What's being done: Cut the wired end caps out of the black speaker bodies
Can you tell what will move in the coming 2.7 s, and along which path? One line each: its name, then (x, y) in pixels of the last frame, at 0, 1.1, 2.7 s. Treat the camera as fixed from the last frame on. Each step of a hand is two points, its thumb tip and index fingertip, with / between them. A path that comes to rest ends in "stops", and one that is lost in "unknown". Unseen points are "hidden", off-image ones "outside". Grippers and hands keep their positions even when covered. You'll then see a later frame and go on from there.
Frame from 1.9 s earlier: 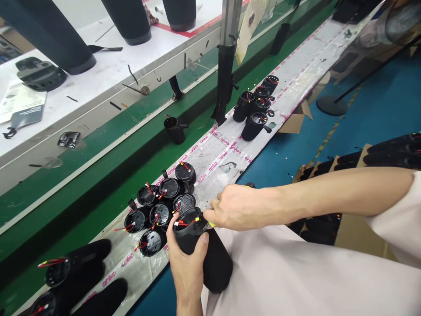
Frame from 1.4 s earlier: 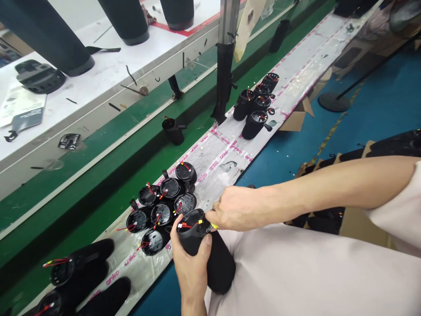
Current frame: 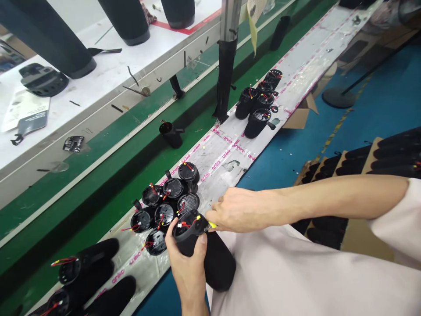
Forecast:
black speaker body: (207, 251) (204, 250) (202, 218)
yellow and black utility knife: (216, 226) (213, 213) (228, 207)
left hand: (199, 230)/(177, 219) (188, 230)/(172, 224) (183, 215)/(178, 205)
right hand: (211, 228)/(217, 219) (204, 223)/(215, 215) (219, 224)/(221, 211)

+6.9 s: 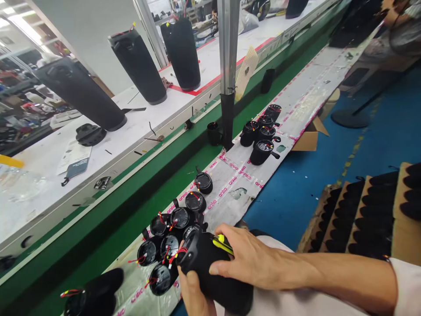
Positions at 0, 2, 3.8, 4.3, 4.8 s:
black speaker body: (216, 270) (207, 258) hidden (224, 230) (217, 273)
yellow and black utility knife: (225, 247) (239, 225) (207, 140) (229, 192) (227, 232)
left hand: (190, 263)/(184, 246) (208, 250)/(188, 240) unknown
right hand: (214, 272)/(219, 248) (230, 233)/(230, 231) (205, 144)/(205, 140) (236, 215)/(226, 202) (237, 237)/(227, 230)

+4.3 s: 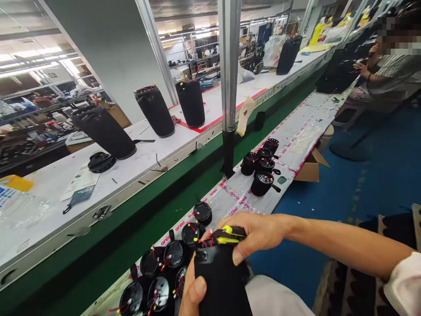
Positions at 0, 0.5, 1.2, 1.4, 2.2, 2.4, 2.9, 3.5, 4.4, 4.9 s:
black speaker body: (222, 283) outside outside outside outside outside outside outside outside outside
yellow and black utility knife: (228, 234) (226, 282) (228, 302) (227, 307) (229, 312) (228, 308) (230, 299) outside (227, 305) (225, 315)
left hand: (198, 276)/(207, 238) (197, 312)/(185, 271) outside/(181, 288) outside/(179, 293) outside/(179, 296) outside/(181, 293) outside/(183, 292) outside/(181, 296) outside/(197, 288) outside/(187, 289)
right hand: (235, 266)/(225, 245) (236, 291)/(225, 280) (235, 292)/(234, 288) (238, 287)/(234, 290) (242, 287)/(238, 291) (243, 286)/(239, 291) (231, 308)/(224, 293) outside/(229, 310) outside/(228, 302) outside/(227, 306)

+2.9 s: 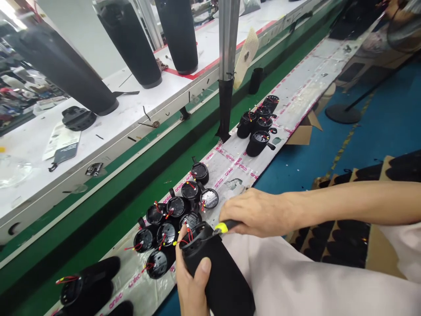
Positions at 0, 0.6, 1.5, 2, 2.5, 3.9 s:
black speaker body: (218, 274) (218, 282) (221, 276) (218, 279) (218, 284) (215, 279)
yellow and black utility knife: (227, 226) (223, 242) (224, 232) (222, 238) stops
left hand: (205, 253)/(185, 229) (210, 251)/(184, 231) (194, 260)/(197, 225) (201, 254)/(188, 227) (206, 257)/(185, 235) (203, 251)/(184, 230)
right hand: (228, 231)/(222, 223) (223, 246)/(226, 234) (222, 241)/(224, 230) stops

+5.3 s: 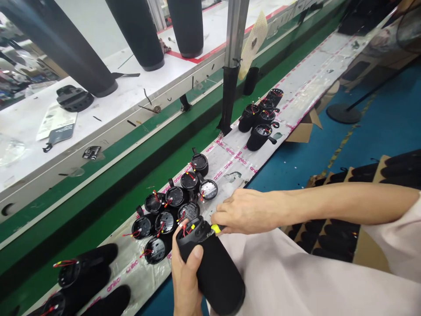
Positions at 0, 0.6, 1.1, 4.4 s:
black speaker body: (212, 267) (213, 268) (212, 265) (222, 218)
yellow and black utility knife: (220, 228) (220, 226) (218, 213) (109, 103)
left hand: (199, 242)/(183, 220) (203, 240)/(184, 224) (191, 239)/(184, 217) (220, 219)/(209, 202)
right hand: (218, 234)/(222, 224) (219, 231)/(222, 220) (214, 224)/(211, 216) (196, 171)/(184, 163)

